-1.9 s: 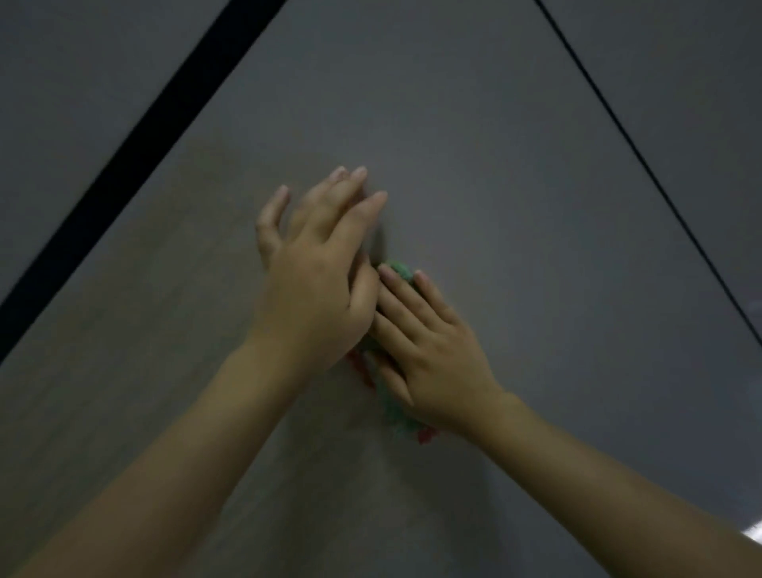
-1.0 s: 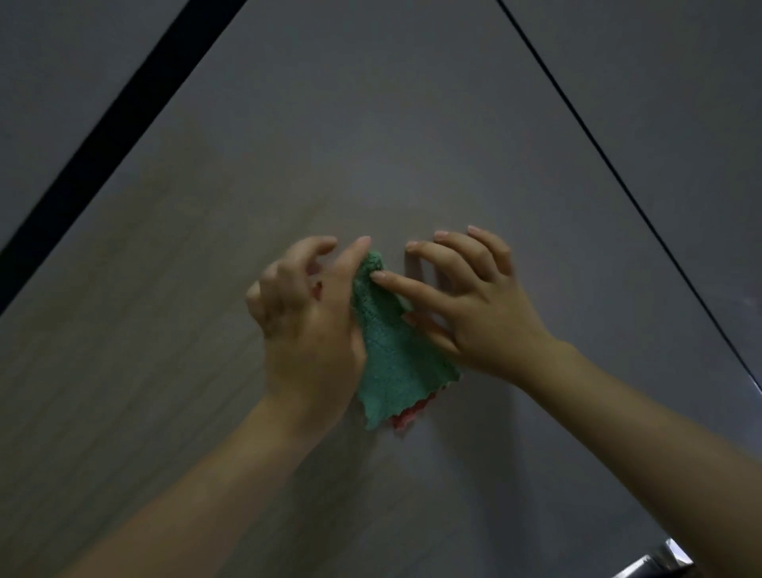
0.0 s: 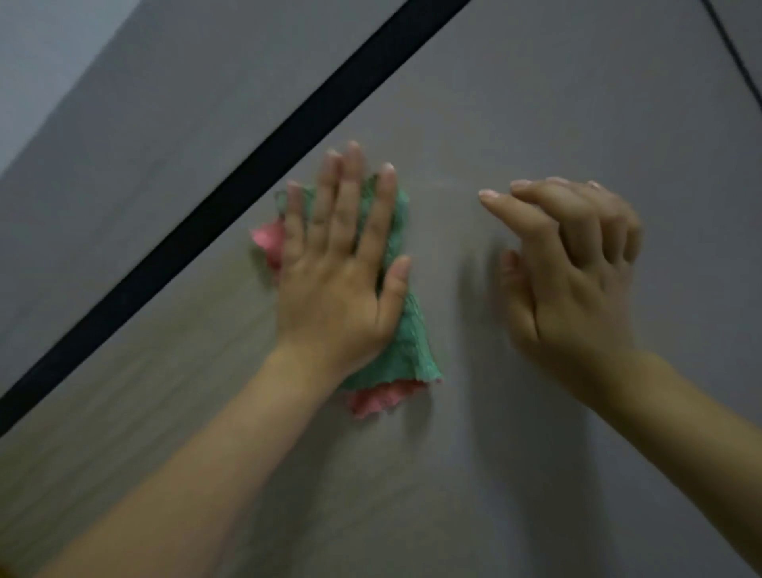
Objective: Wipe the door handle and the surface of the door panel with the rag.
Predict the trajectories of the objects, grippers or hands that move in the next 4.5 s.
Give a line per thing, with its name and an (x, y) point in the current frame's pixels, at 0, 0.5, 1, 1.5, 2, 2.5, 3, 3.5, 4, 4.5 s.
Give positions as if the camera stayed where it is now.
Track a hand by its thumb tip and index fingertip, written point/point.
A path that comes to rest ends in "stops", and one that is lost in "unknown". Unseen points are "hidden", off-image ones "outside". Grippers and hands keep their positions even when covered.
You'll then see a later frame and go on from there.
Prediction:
green and pink rag: (351, 292) (364, 267) (417, 219) (461, 278) (312, 136) (236, 127) (181, 157) (123, 157) (106, 187) (91, 220)
left hand: (400, 245)/(374, 166) (419, 258)/(404, 183) (473, 197)/(469, 115) (512, 286)/(534, 210) (372, 110)/(330, 14) (297, 113)/(249, 12) (236, 132)/(180, 49) (152, 110)/(86, 31) (137, 144)/(69, 68) (120, 177)/(57, 114)
right hand: (516, 239)/(497, 187) (544, 141)/(509, 109) (553, 149)/(527, 97) (569, 122)/(568, 62) (471, 109)/(461, 34) (380, 43)/outside (372, 47)/outside (285, 139)/(282, 75) (282, 142)/(278, 69) (279, 145)/(278, 71)

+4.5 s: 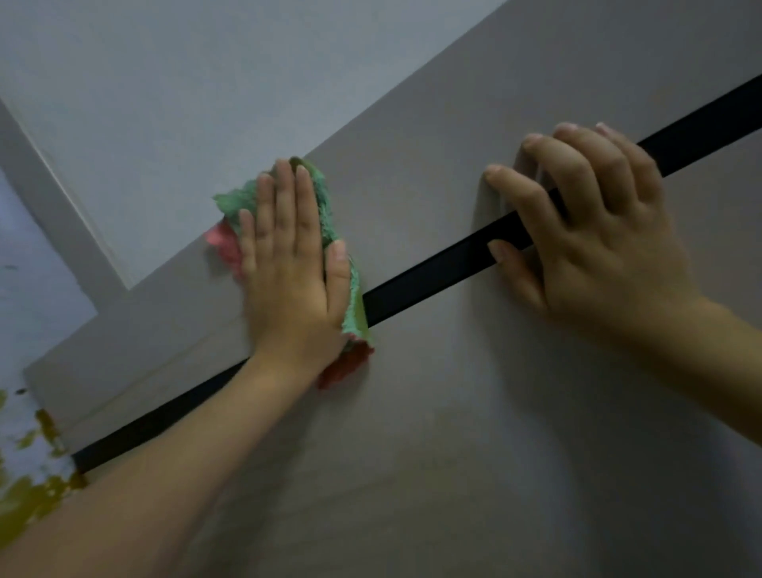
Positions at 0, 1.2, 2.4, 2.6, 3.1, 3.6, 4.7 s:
green and pink rag: (294, 268) (400, 355) (657, 577) outside outside outside outside
left hand: (329, 233)/(287, 169) (455, 351)/(445, 273) outside/(749, 545) outside outside outside outside
right hand: (496, 226)/(513, 154) (507, 222)/(520, 160) outside outside outside outside outside

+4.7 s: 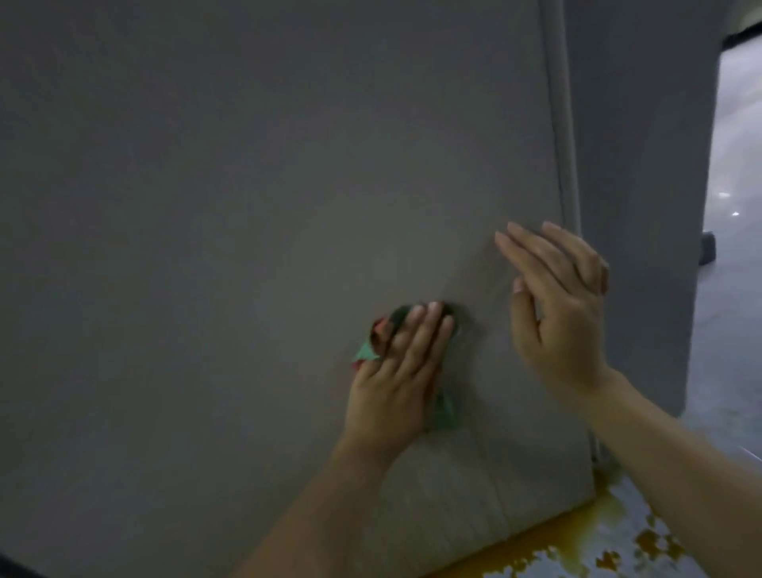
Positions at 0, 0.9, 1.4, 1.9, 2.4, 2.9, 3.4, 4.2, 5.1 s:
green and pink rag: (411, 361) (435, 313) (506, 381) (497, 368) (456, 364) (492, 429) (388, 408) (245, 434) (143, 557)
left hand: (429, 356)/(434, 308) (466, 300)/(471, 249) (524, 395)/(557, 348) (542, 375)/(563, 325) (480, 362)/(497, 315) (495, 442)/(539, 412) (423, 394)/(411, 355) (276, 404)/(218, 386) (165, 513)/(100, 515)
right hand: (529, 268)/(508, 231) (587, 302)/(582, 267) (602, 306)/(574, 282) (589, 322)/(575, 295) (570, 327)/(566, 300) (573, 337)/(572, 296) (497, 372)/(502, 322) (333, 428)/(324, 372) (200, 475)/(172, 428)

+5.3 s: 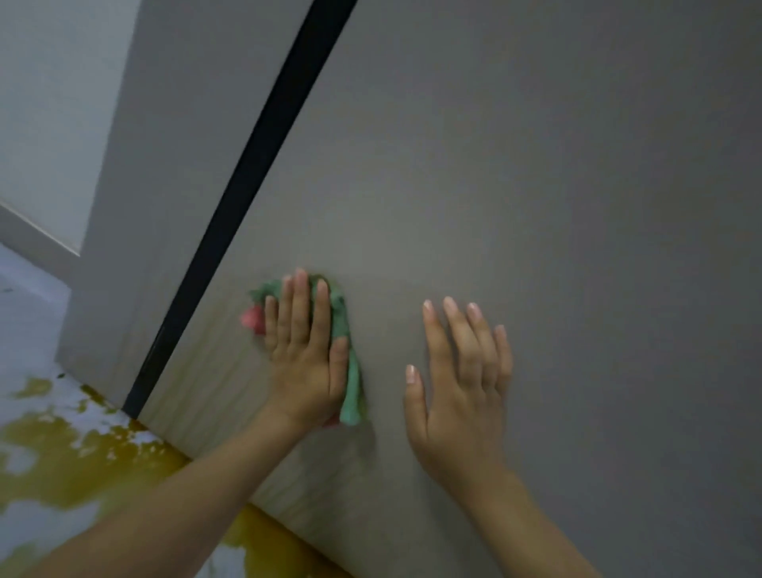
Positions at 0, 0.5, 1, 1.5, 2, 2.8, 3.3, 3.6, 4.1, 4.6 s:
green and pink rag: (310, 346) (232, 302) (191, 236) (143, 318) (121, 336) (151, 388) (159, 399) (198, 413) (184, 349) (182, 345)
left hand: (343, 326)/(318, 272) (238, 258)/(197, 228) (190, 196)/(143, 162) (132, 279)/(88, 268) (98, 300)/(63, 296) (176, 367)/(98, 366) (131, 368)/(96, 372) (158, 389)/(138, 401) (179, 323)/(142, 317) (178, 331)/(148, 299)
right hand: (415, 356)/(437, 300) (290, 215)/(269, 145) (251, 192)/(236, 135) (179, 226)/(157, 182) (172, 231)/(154, 174) (182, 235)/(148, 174) (185, 235)/(151, 174) (180, 235)/(152, 174) (190, 240)/(154, 180) (156, 296)/(134, 269)

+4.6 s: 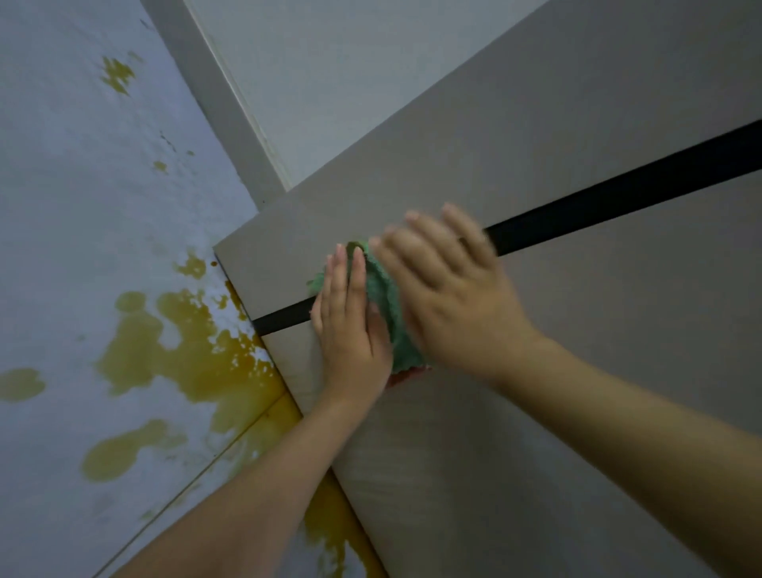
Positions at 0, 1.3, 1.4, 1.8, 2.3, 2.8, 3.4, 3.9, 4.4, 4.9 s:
green and pink rag: (369, 312) (357, 375) (329, 358) (334, 408) (359, 448) (360, 471) (388, 505) (403, 468) (418, 442) (460, 464)
left hand: (370, 296)/(355, 249) (287, 301)/(289, 245) (291, 303)/(289, 245) (300, 306)/(287, 243) (330, 326)/(305, 264) (391, 370)/(326, 300) (384, 367)/(326, 303) (391, 362)/(321, 298) (395, 347)/(320, 294) (394, 342)/(319, 296)
right hand: (407, 275)/(387, 229) (334, 405)/(306, 366) (304, 391)/(278, 352) (311, 431)/(286, 400) (332, 473)/(307, 441) (339, 486)/(319, 452) (372, 510)/(359, 477) (399, 479)/(378, 434) (414, 454)/(404, 406) (443, 458)/(455, 422)

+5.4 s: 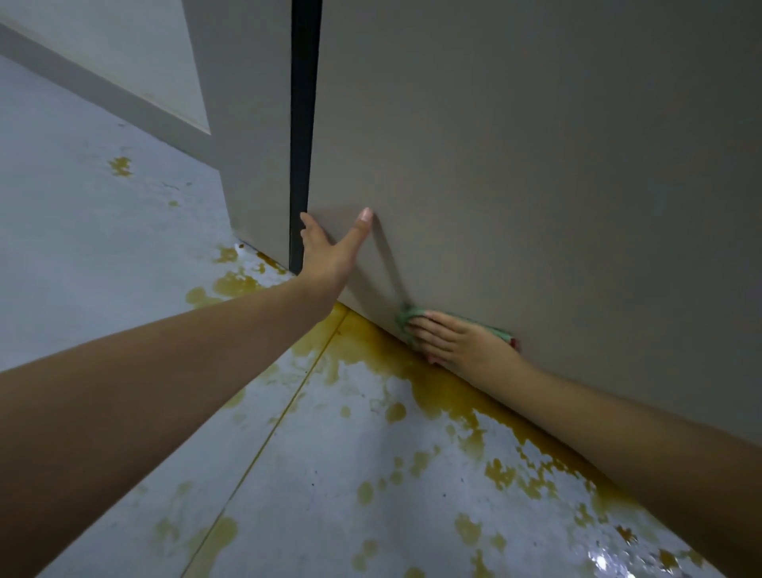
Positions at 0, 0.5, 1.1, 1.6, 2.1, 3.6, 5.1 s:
green and pink rag: (450, 337) (522, 388) (574, 410) (484, 375) (615, 418) (583, 408) hidden
left hand: (371, 205)/(300, 211) (433, 243)/(340, 232) (467, 270)/(367, 254) (479, 276)/(371, 255) (488, 276)/(382, 254) (489, 256)/(411, 235) unknown
right hand: (458, 360)/(439, 342) (517, 408)/(479, 381) (563, 421)/(526, 398) (465, 379)/(441, 356) (613, 421)/(563, 392) (578, 404)/(545, 383) unknown

